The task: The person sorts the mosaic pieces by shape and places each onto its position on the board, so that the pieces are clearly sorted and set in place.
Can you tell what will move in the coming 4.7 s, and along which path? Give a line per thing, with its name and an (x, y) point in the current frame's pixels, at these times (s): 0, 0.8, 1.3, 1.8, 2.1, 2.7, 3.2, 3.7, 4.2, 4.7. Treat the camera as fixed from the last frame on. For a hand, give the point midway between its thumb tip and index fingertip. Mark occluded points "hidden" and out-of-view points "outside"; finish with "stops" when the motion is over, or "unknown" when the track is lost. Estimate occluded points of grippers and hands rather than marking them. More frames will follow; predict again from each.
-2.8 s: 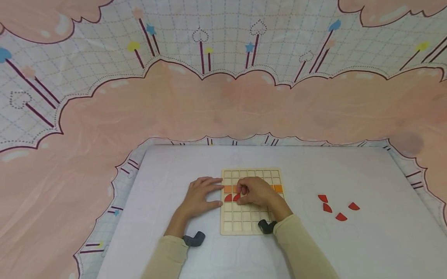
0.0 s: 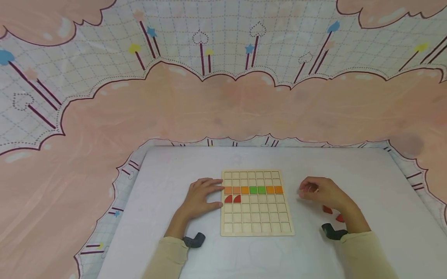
red quarter-circle mosaic piece: (354, 207) (354, 207) (354, 207) (352, 204) (352, 203) (338, 195) (303, 191) (272, 191) (252, 194) (246, 196)
right hand: (295, 193) (342, 200) (346, 205) (345, 204) (345, 204) (328, 197) (296, 193) (268, 191) (250, 192) (243, 194)

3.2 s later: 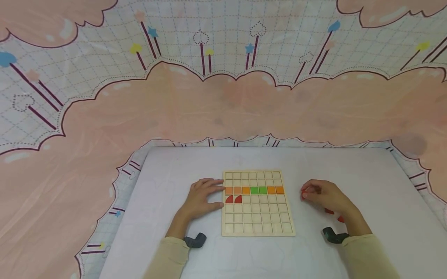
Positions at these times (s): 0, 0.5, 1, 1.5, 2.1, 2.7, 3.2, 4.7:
red quarter-circle mosaic piece: (304, 191) (273, 191) (253, 194) (247, 196) stops
right hand: (297, 193) (269, 191) (251, 192) (244, 194) (244, 197) (244, 198) (244, 198) (293, 197)

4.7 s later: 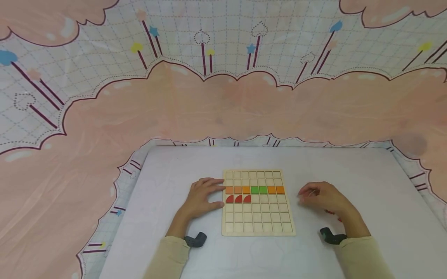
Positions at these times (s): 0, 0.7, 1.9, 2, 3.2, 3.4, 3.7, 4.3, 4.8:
red quarter-circle mosaic piece: (340, 219) (340, 219) (334, 206) (334, 206) (296, 191) (288, 191) (278, 190) (262, 194) (257, 195)
right hand: (293, 198) (331, 209) (328, 207) (328, 207) (289, 194) (281, 193) (272, 189) (259, 191) (253, 193)

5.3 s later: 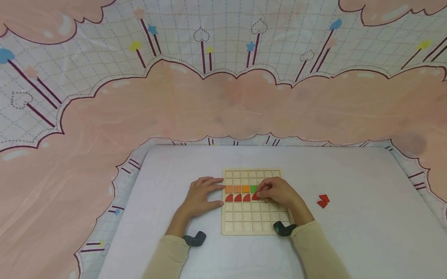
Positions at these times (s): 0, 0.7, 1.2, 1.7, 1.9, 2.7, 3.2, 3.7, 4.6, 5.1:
right hand: (252, 194) (252, 196) (252, 196) (252, 197) (253, 197) (266, 196) (291, 194) (316, 194) (319, 199) (317, 200)

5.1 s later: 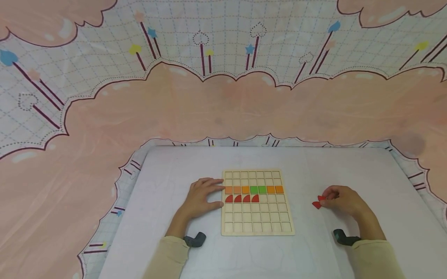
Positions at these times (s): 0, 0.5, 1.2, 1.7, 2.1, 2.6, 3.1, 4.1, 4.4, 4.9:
red quarter-circle mosaic piece: (321, 198) (319, 195) (298, 189) (283, 194) (271, 197) (264, 198) stops
right hand: (316, 201) (313, 197) (290, 191) (276, 192) (267, 194) (262, 196) (262, 197) (263, 198) (263, 198) (274, 195)

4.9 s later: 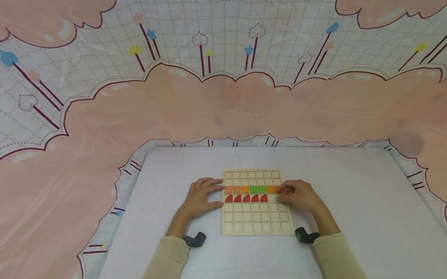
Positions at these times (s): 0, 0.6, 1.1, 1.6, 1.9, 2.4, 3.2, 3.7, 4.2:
red quarter-circle mosaic piece: (312, 204) (312, 204) (311, 204) (311, 203) (306, 202) (287, 198) (272, 198) stops
right hand: (273, 195) (300, 198) (306, 203) (307, 205) (301, 202) (282, 195) (269, 195) stops

